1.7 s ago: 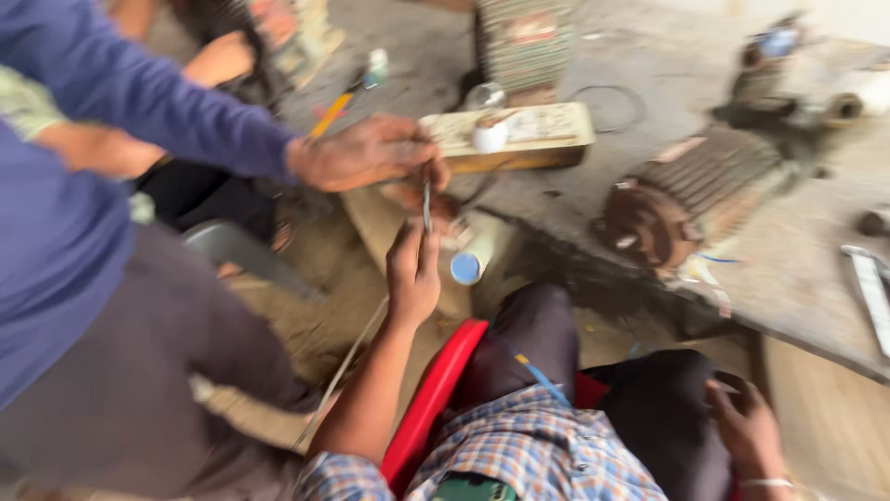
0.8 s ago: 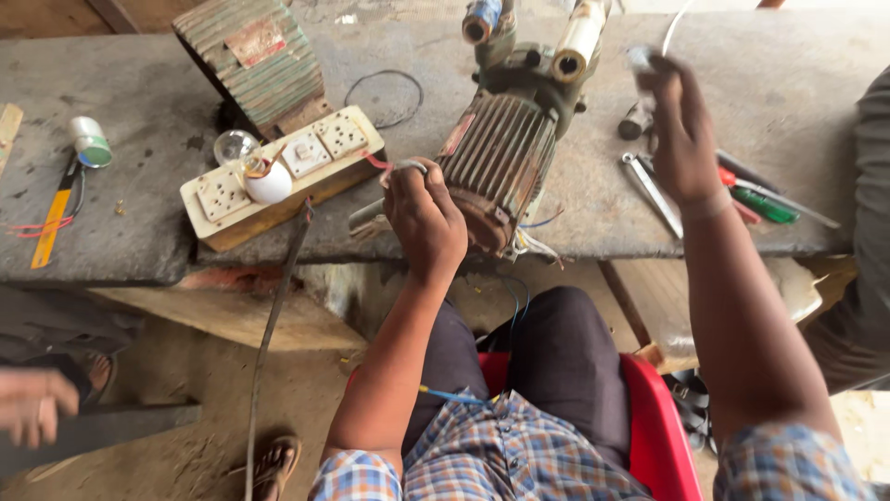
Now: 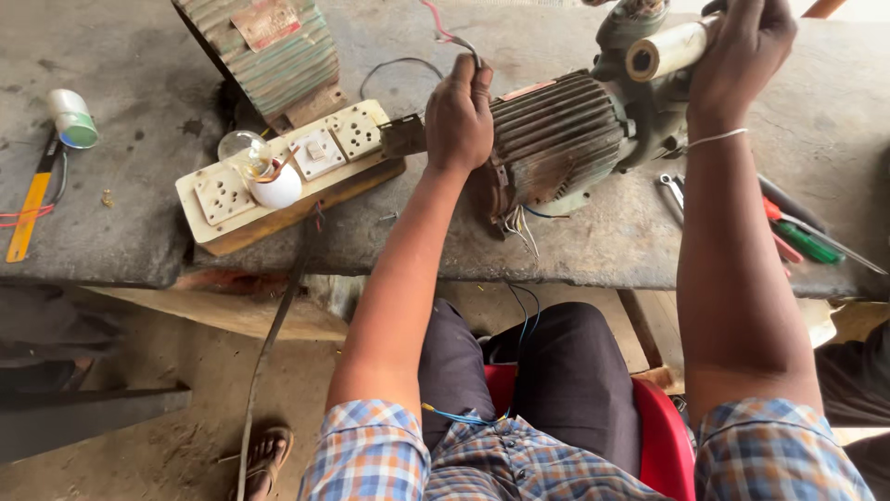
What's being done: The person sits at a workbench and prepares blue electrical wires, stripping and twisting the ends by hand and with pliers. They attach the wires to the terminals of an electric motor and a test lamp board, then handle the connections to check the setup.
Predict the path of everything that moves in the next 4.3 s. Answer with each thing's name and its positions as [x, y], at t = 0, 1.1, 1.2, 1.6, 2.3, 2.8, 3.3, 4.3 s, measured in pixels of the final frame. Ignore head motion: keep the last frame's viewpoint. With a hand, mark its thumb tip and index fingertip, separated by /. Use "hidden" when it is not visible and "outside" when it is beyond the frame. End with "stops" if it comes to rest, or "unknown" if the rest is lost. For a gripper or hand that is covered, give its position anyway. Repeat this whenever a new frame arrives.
blue-ended capacitor with leads: [403, 136] [674, 477] [729, 481] [775, 454] [863, 403] [880, 398] [872, 410] outside
left hand: [487, 65]/[482, 71] [681, 490]/[692, 474] outside/[719, 474] [629, 487]/[630, 471] [740, 456]/[746, 434] [733, 413]/[735, 400] [740, 427]/[729, 409] [812, 445]/[852, 434]
right hand: outside/[732, 26] [687, 459]/[662, 439] [771, 454]/[744, 437] outside [760, 413]/[760, 407] [760, 419]/[748, 407] [747, 426]/[737, 415] [820, 445]/[799, 429]

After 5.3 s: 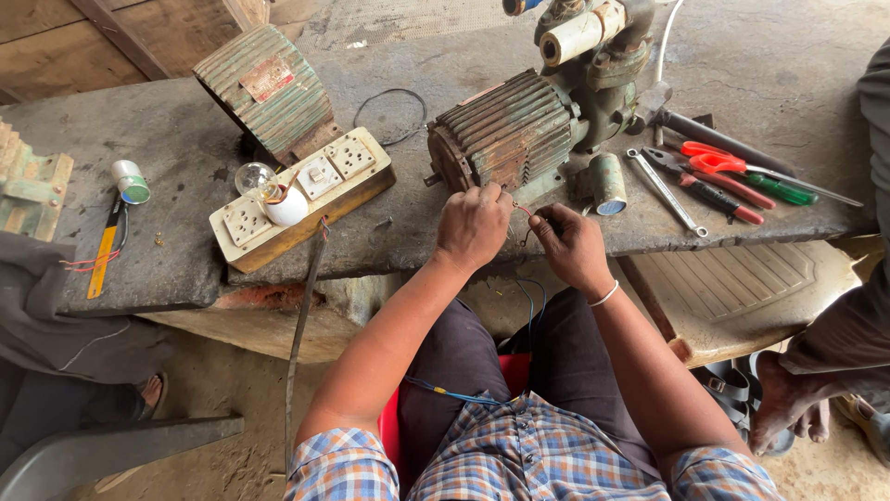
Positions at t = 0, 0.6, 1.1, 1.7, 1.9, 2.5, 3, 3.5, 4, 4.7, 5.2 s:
blue-ended capacitor with leads: [606, 184] [600, 179] [607, 183] [639, 185] [641, 185] [657, 192] [659, 201] [664, 198] [662, 198] [662, 201] [584, 191]
left hand: [503, 204]/[499, 209] [520, 191]/[502, 206] [485, 206]/[481, 220] [552, 232]/[551, 235] [554, 228]/[553, 229] [576, 263]/[567, 239] [570, 260]/[564, 247] [563, 246]/[566, 244] [566, 256]/[559, 250] [575, 255]/[579, 252] [485, 332]/[482, 327]
right hand: [531, 219]/[537, 219] [524, 220]/[530, 216] [532, 242]/[543, 227] [569, 244]/[583, 229] [570, 243]/[586, 227] [579, 244]/[600, 231] [577, 256]/[601, 246] [580, 255]/[603, 250] [582, 257]/[603, 250] [584, 261]/[600, 248] [611, 322]/[612, 298]

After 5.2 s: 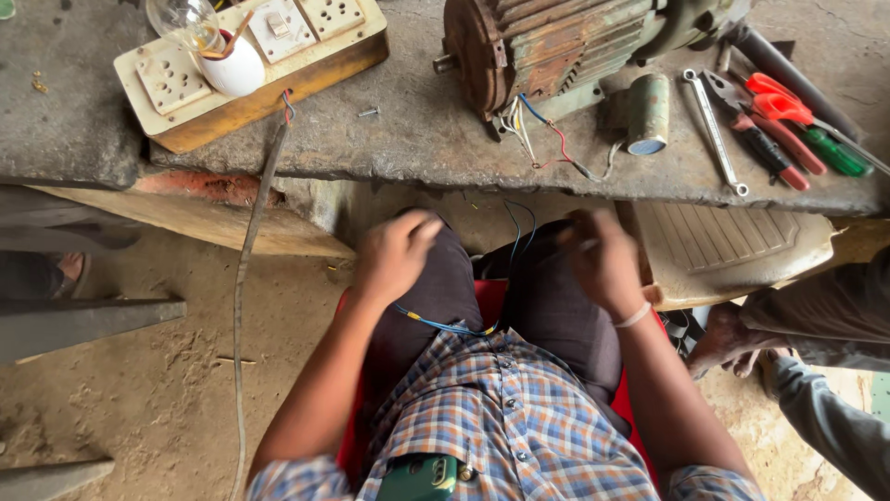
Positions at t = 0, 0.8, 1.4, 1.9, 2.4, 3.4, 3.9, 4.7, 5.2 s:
blue wire pair with yellow tape: [462, 330] [450, 357] [424, 364] [318, 250] [335, 204] [317, 140] [323, 119] [315, 102] [313, 116]
left hand: [431, 228]/[430, 223] [406, 313]/[384, 282] [254, 307]/[255, 286] [112, 168]/[108, 140] [253, 53]/[246, 42] outside outside outside outside
right hand: [565, 235]/[572, 211] [551, 292]/[574, 267] [627, 273]/[620, 265] [555, 201]/[552, 167] [568, 163]/[569, 141] [531, 166]/[534, 141] [527, 143]/[534, 124] [529, 137]/[550, 140] [524, 141]/[545, 142]

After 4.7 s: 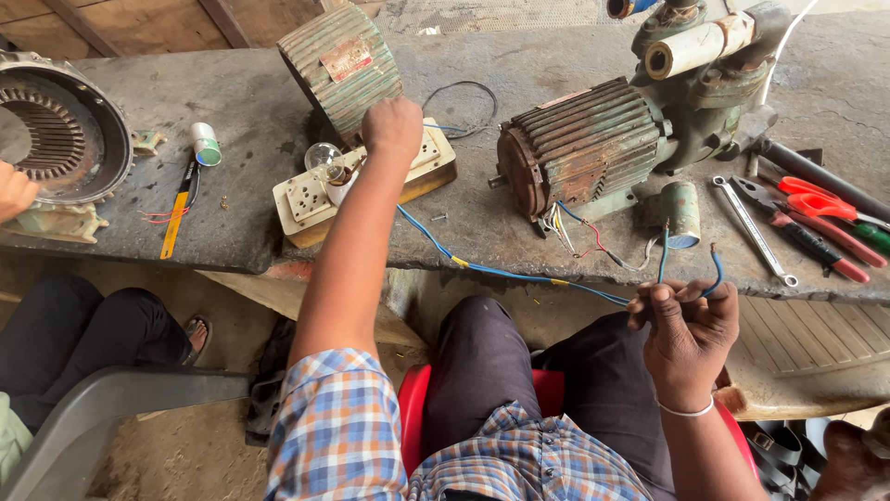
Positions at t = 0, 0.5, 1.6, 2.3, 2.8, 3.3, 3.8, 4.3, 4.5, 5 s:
blue wire pair with yellow tape: [464, 263] [467, 276] [468, 297] [452, 309] [429, 299] [442, 311] [449, 324] [438, 326] [431, 321] [425, 317]
left hand: [400, 120]/[400, 127] [431, 125]/[433, 126] [419, 145]/[414, 148] [549, 308]/[560, 315] [520, 266]/[518, 259] [529, 287]/[527, 279] [563, 303]/[560, 294] [552, 291]/[549, 282] [550, 287]/[547, 278] [545, 283]/[542, 273]
right hand: [662, 291]/[686, 295] [657, 295]/[681, 296] [649, 318]/[671, 317] [631, 348]/[627, 338] [651, 335]/[671, 306] [654, 337]/[657, 320] [639, 342]/[635, 331] [637, 333]/[633, 323] [629, 329]/[625, 319] [624, 322]/[621, 312]

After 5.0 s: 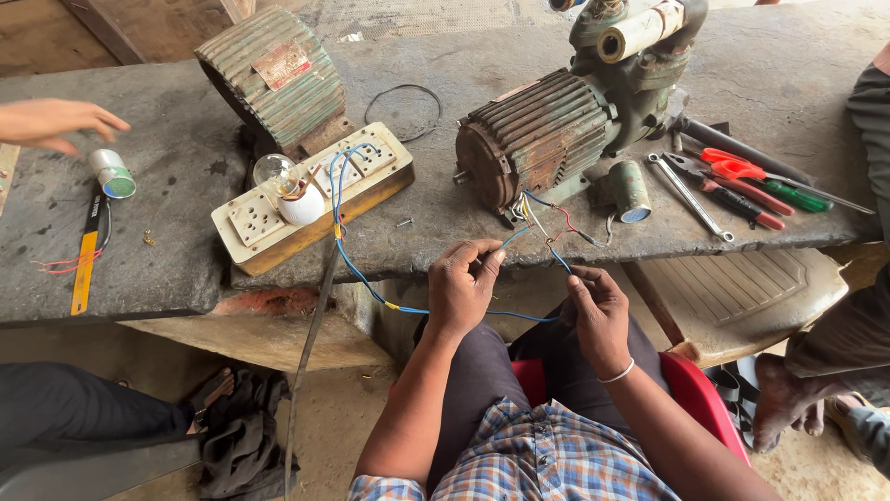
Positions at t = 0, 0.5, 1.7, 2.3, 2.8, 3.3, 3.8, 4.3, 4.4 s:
blue wire pair with yellow tape: [391, 306] [388, 306] [402, 304] [407, 304] [412, 301] [409, 302] [411, 301] [402, 295] [399, 300]
left hand: [501, 252]/[497, 243] [498, 252]/[496, 245] [508, 256]/[504, 252] [513, 260]/[509, 257] [523, 254]/[520, 250] [516, 249]/[514, 243] [517, 254]/[514, 251] [507, 243]/[504, 236] [507, 242]/[504, 236]

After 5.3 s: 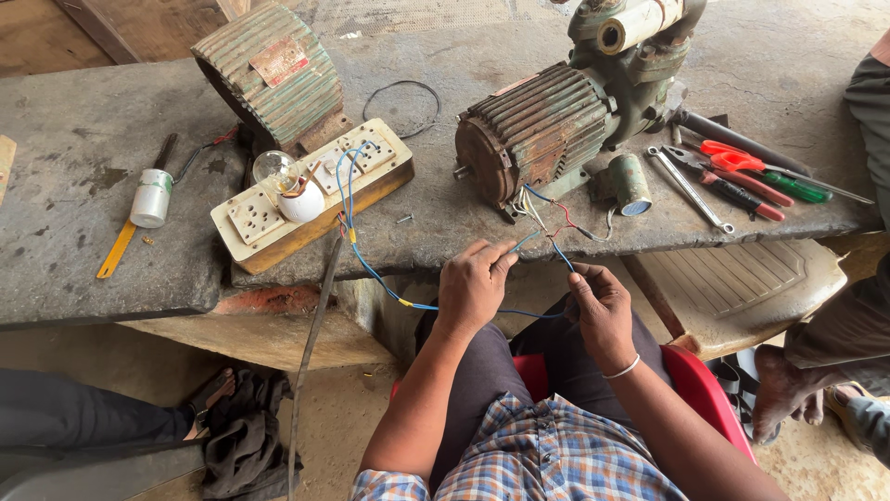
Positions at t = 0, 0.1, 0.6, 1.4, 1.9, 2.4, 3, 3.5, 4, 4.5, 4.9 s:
left hand: [513, 253]/[511, 241] [507, 246]/[505, 236] [506, 275]/[505, 269] [506, 264]/[506, 257] [501, 250]/[502, 241] [494, 257]/[493, 253] [493, 256]/[490, 252] [495, 250]/[493, 245] [507, 245]/[506, 236] [503, 247]/[502, 240] [495, 255]/[494, 247]

